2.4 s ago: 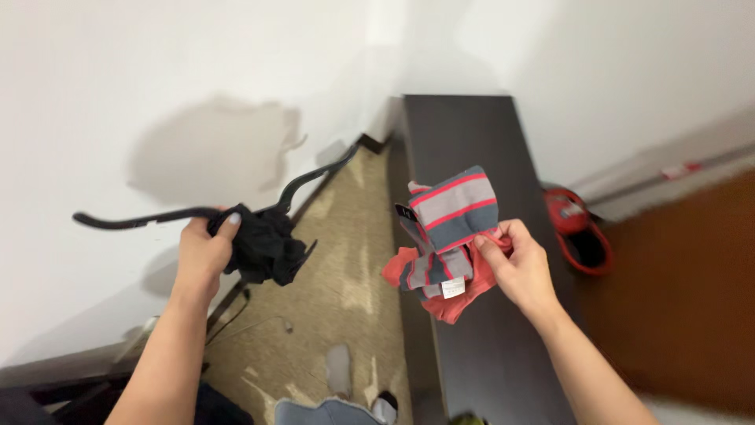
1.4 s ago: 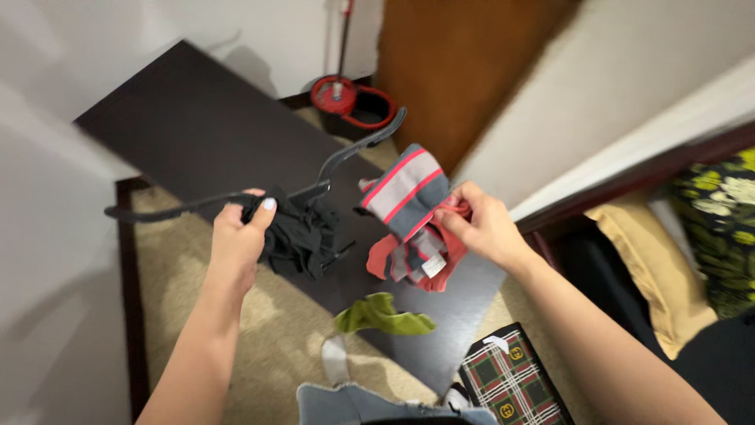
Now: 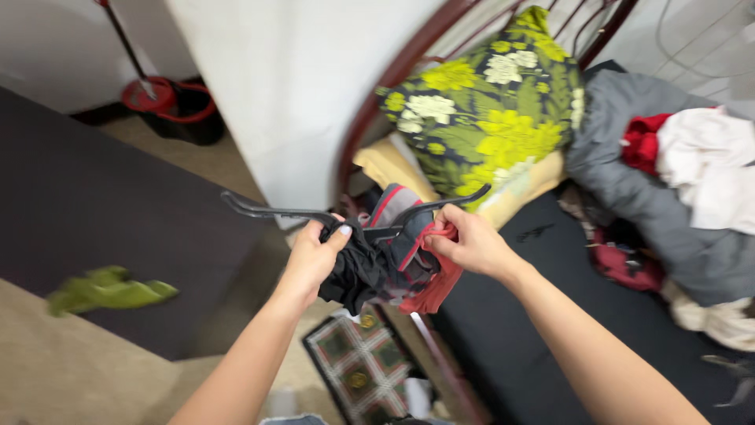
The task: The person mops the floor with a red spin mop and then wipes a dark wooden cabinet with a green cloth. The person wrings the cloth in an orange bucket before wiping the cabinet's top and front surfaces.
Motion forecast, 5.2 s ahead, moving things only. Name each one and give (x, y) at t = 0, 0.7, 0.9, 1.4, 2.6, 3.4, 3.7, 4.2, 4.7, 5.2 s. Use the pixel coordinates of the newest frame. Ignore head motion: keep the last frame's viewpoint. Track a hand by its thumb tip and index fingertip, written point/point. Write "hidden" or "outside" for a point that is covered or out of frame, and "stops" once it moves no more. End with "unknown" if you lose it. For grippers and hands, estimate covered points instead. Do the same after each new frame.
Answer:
black hanger with black garment: (352, 262) (617, 279) (617, 279) (617, 279) hidden hidden hidden hidden hidden hidden
bunch of red and gray striped clothes: (415, 254) (716, 293) (716, 293) (716, 293) hidden hidden hidden hidden hidden hidden
green cloth: (108, 290) (108, 290) (108, 290) (108, 290) (108, 290) (108, 290) (108, 290) (108, 290) (108, 290) (215, 368)
left hand: (347, 229)/(346, 224) (563, 247)/(546, 243) (498, 259)/(491, 259) (382, 415)/(371, 402) outside outside outside outside outside outside
right hand: (430, 243)/(443, 233) (668, 228)/(665, 212) (630, 233)/(622, 216) (527, 286)/(514, 269) (379, 415)/(361, 400) outside outside outside (255, 415)/(243, 405) (242, 406)/(253, 388)

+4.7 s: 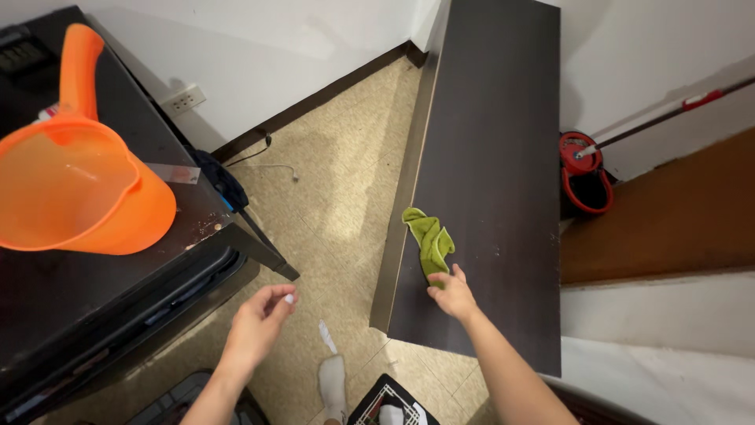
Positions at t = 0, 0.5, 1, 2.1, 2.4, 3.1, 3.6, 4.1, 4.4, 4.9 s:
green cloth: (431, 243) (435, 240) (408, 315) (29, 208) (27, 225) (56, 222) (44, 244) (15, 206) (32, 168) (12, 182)
left hand: (291, 298)/(293, 291) (308, 317)/(307, 309) (335, 367)/(331, 343) outside outside outside outside outside (24, 209)/(25, 205) outside
right hand: (431, 291)/(432, 276) (443, 280)/(451, 284) (454, 287)/(432, 272) outside outside/(39, 211) (36, 206)/(29, 200) (17, 226)/(16, 228) outside outside outside

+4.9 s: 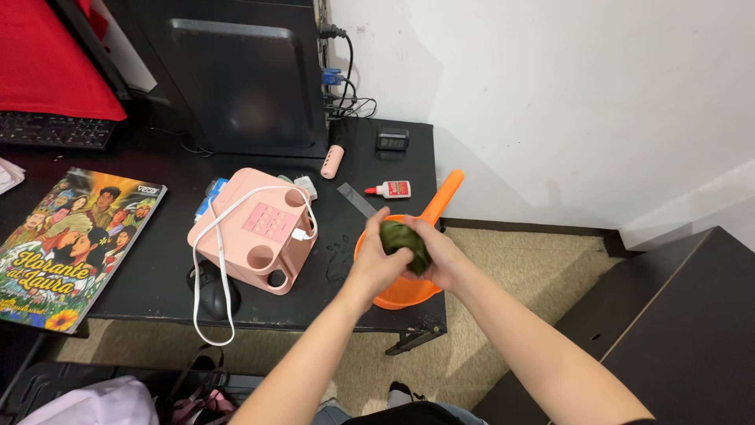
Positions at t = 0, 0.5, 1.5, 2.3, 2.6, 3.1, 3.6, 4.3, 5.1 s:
green cloth: (403, 243) (390, 238) hidden (406, 238) (403, 236) (402, 227) (388, 228) (370, 229) hidden
left hand: (408, 251)/(386, 209) (401, 220)/(393, 233) (390, 226)/(388, 236) (425, 233)/(411, 211) (387, 212)/(398, 210) (432, 203)/(449, 211) (436, 228)/(415, 253) (374, 191)/(372, 207) (418, 206)/(438, 203)
right hand: (409, 213)/(392, 230) (416, 218)/(394, 231) (402, 222)/(389, 235) (429, 209)/(404, 215) (411, 211)/(409, 206) (357, 312)/(386, 288) (346, 322)/(369, 305) (385, 246)/(390, 235) (344, 322)/(378, 284)

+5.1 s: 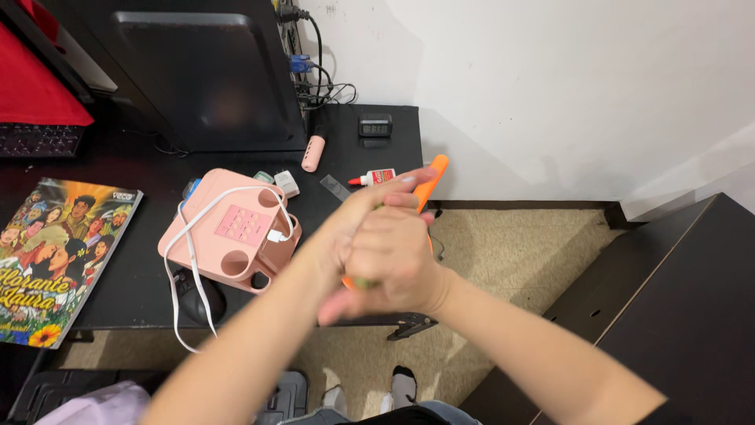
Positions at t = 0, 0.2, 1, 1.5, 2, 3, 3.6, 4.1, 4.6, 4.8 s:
green cloth: hidden hidden hidden (581, 253) (753, 364) (745, 400) stops
left hand: (404, 187)/(424, 182) (425, 199)/(451, 202) (417, 208)/(419, 208) (567, 221)/(561, 216) (683, 275)/(666, 268) (741, 241)/(742, 225) outside outside outside outside
right hand: (327, 310)/(362, 269) (326, 314)/(365, 290) (349, 296)/(371, 280) (640, 228)/(636, 224) outside outside outside outside outside outside

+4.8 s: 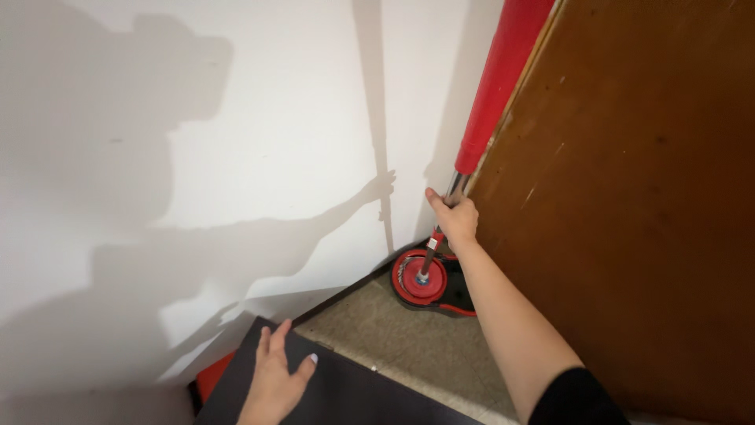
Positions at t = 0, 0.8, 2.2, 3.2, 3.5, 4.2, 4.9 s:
red spin mop: (439, 236) outside outside outside outside outside outside
left hand: (310, 361)/(282, 322) outside outside outside outside outside outside
right hand: (428, 194)/(440, 206) (397, 418)/(398, 389) outside outside outside outside outside

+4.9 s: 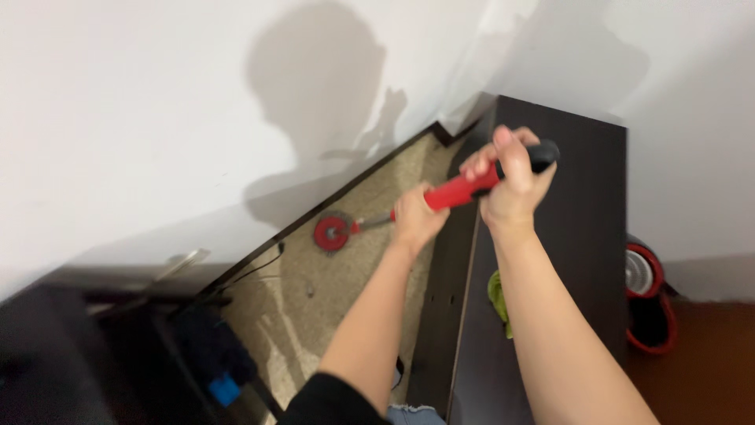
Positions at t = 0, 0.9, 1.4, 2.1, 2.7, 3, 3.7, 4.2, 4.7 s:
red spin mop: (387, 218) (265, 293) (284, 303) (312, 310) (428, 249) (412, 314) outside (417, 301) (419, 336)
left hand: (445, 203)/(437, 195) (342, 255)/(334, 254) (369, 258)/(359, 252) (387, 261)/(379, 257) (353, 262)/(330, 241) (342, 291)/(318, 263) (317, 406)/(306, 355) (305, 380)/(299, 336) (306, 384)/(305, 337)
right hand: (504, 131)/(502, 157) (372, 216)/(371, 231) (405, 211)/(405, 232) (414, 213)/(415, 225) (526, 224)/(535, 217) (504, 348)/(516, 322) outside (441, 361)/(441, 353) (455, 408)/(459, 400)

